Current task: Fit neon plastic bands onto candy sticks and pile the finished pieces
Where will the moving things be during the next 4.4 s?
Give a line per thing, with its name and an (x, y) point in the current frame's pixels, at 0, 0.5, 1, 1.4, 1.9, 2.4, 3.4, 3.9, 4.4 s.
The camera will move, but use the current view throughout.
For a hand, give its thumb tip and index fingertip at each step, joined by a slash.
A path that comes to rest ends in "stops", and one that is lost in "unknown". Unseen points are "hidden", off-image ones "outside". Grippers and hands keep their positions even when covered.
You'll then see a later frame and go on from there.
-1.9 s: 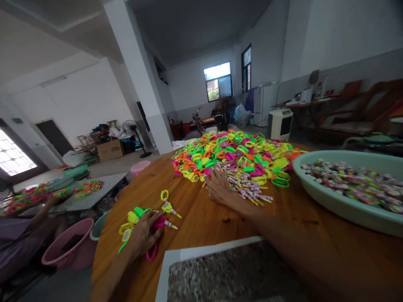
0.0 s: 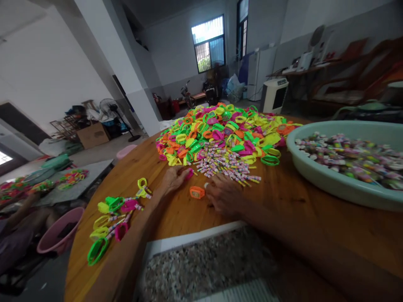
orange plastic band: (197, 192) (197, 192) (197, 194) (198, 200) (196, 222) (201, 242) (201, 242) (201, 242) (202, 238)
pink plastic band: (188, 174) (185, 188) stops
wrapped candy stick: hidden (224, 182) (225, 218) (221, 233) (221, 227) (216, 229) (218, 231) (219, 232) (218, 237)
left hand: (187, 170)/(186, 169) (184, 186)/(183, 180) (202, 199)/(197, 198) (203, 208)/(198, 209) (195, 235)/(201, 231) (195, 255)/(205, 247) (196, 258)/(209, 251) stops
right hand: (210, 195)/(210, 193) (237, 201)/(228, 195) (238, 231)/(232, 232) (243, 259)/(233, 250) (232, 243)/(232, 247) (226, 247)/(226, 252) (219, 251)/(217, 251) (218, 251)/(219, 255) (226, 256)/(223, 259)

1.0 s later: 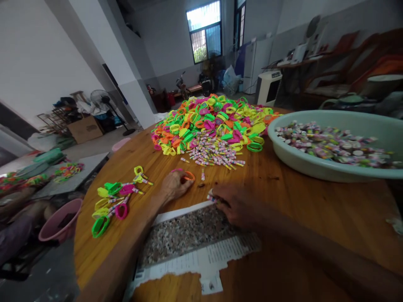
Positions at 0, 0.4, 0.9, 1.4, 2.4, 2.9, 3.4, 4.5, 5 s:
orange plastic band: (188, 177) (189, 181) (186, 197) (190, 211) (191, 211) (192, 211) (194, 208) (116, 197) (116, 197)
pink plastic band: (178, 171) (178, 171) (178, 171) (178, 171) (178, 171) (178, 171) (178, 171) (179, 171) (195, 201)
wrapped candy stick: (212, 196) (209, 209) (209, 204) (204, 205) (206, 206) (207, 207) (205, 211) (131, 190) (131, 190)
wrapped candy stick: (203, 174) (203, 174) (203, 174) (203, 174) (203, 174) (203, 174) (203, 174) (203, 177) (210, 215)
left hand: (192, 180)/(189, 181) (193, 188)/(189, 189) (185, 206)/(190, 204) (185, 221)/(193, 216) (185, 223)/(196, 218) (186, 223)/(197, 217) (186, 224)/(195, 218) (180, 170)/(180, 170) (189, 201)/(197, 193)
right hand: (220, 202)/(216, 203) (224, 223)/(217, 218) (215, 210)/(215, 214) (209, 214)/(210, 217) (204, 216)/(202, 217) (203, 217)/(204, 220) (210, 221)/(208, 224) (206, 179)/(209, 183) (220, 232)/(217, 230)

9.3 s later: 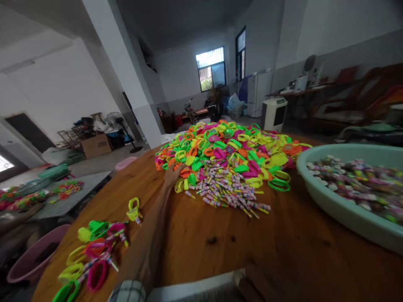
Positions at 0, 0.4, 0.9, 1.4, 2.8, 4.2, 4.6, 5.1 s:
yellow plastic band: hidden (183, 206) (183, 206) (203, 240) (197, 293) (120, 261) (118, 270) (118, 270)
yellow plastic band: hidden hidden (197, 223) (197, 223) (197, 223) (197, 223) (201, 222) (204, 270)
wrapped candy stick: hidden hidden hidden hidden outside (136, 257) (135, 251) (135, 251)

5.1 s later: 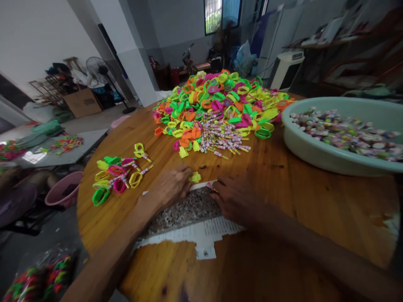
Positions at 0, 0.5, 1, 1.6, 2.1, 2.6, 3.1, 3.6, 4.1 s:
yellow plastic band: (195, 177) (197, 188) (197, 187) (195, 184) (138, 160) (141, 163) stops
yellow plastic band: (183, 152) (183, 152) (183, 152) (183, 152) (183, 152) (183, 154) (192, 187) stops
wrapped candy stick: (212, 186) (207, 187) (207, 187) (204, 188) (148, 160) (147, 154) stops
left hand: (192, 181)/(191, 181) (197, 193)/(200, 193) (196, 194)/(199, 195) (194, 195)/(197, 199) (147, 166)/(148, 163) (178, 154)/(184, 153) (189, 192)/(191, 190) (193, 195)/(198, 195) (192, 196)/(196, 199)
right hand: (216, 195)/(215, 194) (212, 196)/(214, 201) (214, 199)/(212, 201) (210, 201)/(208, 203) (217, 162)/(219, 163) unknown

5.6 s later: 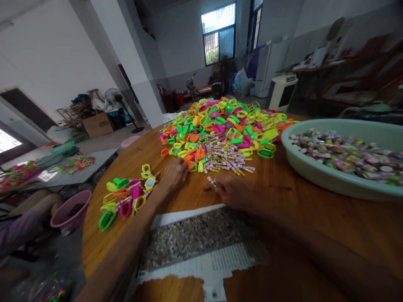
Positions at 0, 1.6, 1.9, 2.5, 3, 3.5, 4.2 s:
orange plastic band: (189, 165) hidden (191, 216) (192, 219) (192, 216) hidden hidden
wrapped candy stick: (212, 182) (210, 217) (206, 220) (207, 216) (206, 216) hidden hidden
right hand: (220, 188)/(220, 191) (216, 225)/(215, 226) (212, 228)/(213, 231) (216, 229)/(213, 231) (213, 231)/(210, 233) (227, 196)/(223, 193) (246, 175)/(243, 170)

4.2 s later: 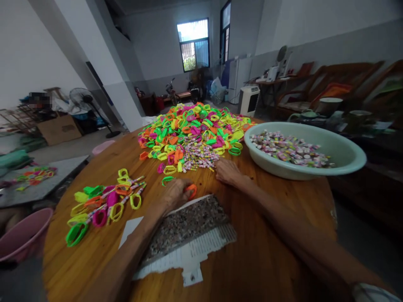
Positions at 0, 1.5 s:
orange plastic band: (190, 191) (179, 209)
left hand: (191, 190)/(193, 189) (171, 210)/(178, 206)
right hand: (219, 171)/(217, 168) (193, 220)/(195, 225)

